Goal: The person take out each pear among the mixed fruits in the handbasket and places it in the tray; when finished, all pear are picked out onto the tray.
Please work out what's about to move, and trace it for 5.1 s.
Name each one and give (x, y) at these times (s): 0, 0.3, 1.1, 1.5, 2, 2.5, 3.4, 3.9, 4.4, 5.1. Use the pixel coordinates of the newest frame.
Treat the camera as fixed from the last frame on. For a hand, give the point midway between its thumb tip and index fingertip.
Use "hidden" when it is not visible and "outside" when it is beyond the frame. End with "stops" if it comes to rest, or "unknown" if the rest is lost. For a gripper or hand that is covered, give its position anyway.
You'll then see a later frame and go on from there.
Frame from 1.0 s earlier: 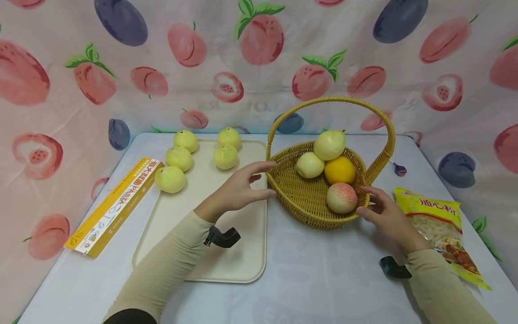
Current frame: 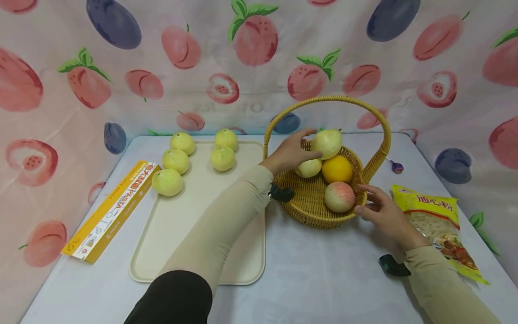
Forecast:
pale yellow pear: (326, 144) (326, 144) (327, 143) (328, 144) (332, 153) (332, 162) (293, 190) (256, 193) (228, 187) (213, 184)
left hand: (322, 142) (326, 139) (327, 139) (330, 143) (337, 150) (338, 159) (297, 185) (260, 190) (232, 184) (216, 181)

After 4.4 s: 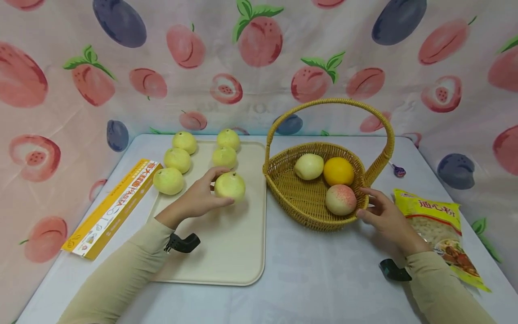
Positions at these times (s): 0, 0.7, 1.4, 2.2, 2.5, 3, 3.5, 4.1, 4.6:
pale yellow pear: (230, 187) (214, 184) (216, 180) (217, 178) stops
left hand: (233, 184) (217, 181) (218, 177) (219, 175) (220, 175) (223, 175) (224, 161) (283, 185) (309, 178)

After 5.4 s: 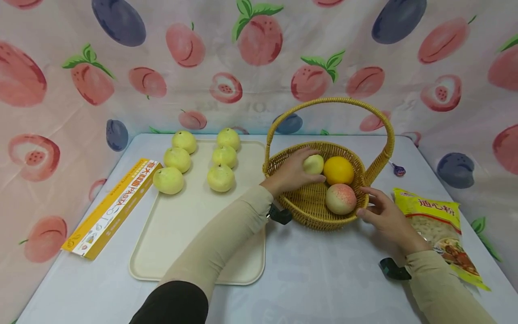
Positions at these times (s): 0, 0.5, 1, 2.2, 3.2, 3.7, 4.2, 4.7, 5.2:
pale yellow pear: (311, 166) (312, 165) (312, 167) (313, 183) (313, 178) (294, 183) (281, 182) (272, 183) (242, 177)
left hand: (324, 164) (324, 163) (322, 164) (323, 176) (321, 175) (303, 182) (288, 178) (276, 176) (247, 174)

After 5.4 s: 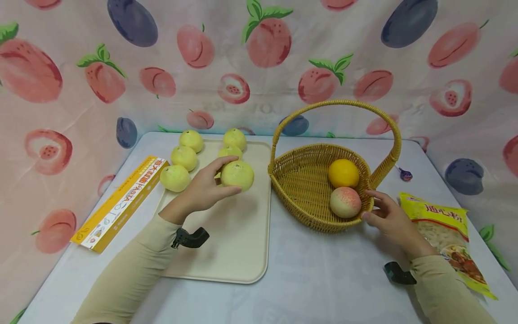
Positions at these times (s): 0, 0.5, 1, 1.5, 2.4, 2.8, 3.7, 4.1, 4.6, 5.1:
pale yellow pear: (237, 176) (215, 170) (202, 168) (197, 171) (200, 175) (204, 178) stops
left hand: (241, 172) (218, 165) (207, 163) (199, 166) (203, 169) stops

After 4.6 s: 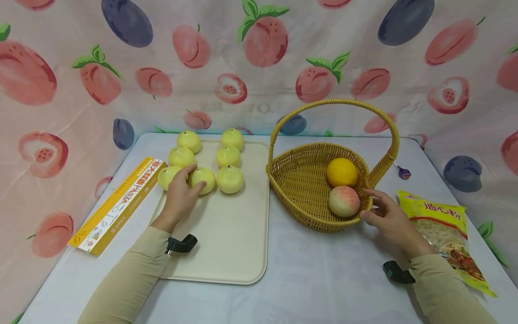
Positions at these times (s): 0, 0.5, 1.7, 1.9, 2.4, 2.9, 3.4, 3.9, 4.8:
left hand: (202, 173) (203, 171) (202, 169) (201, 169) (206, 169) (225, 172) (228, 173) (226, 172) (211, 168)

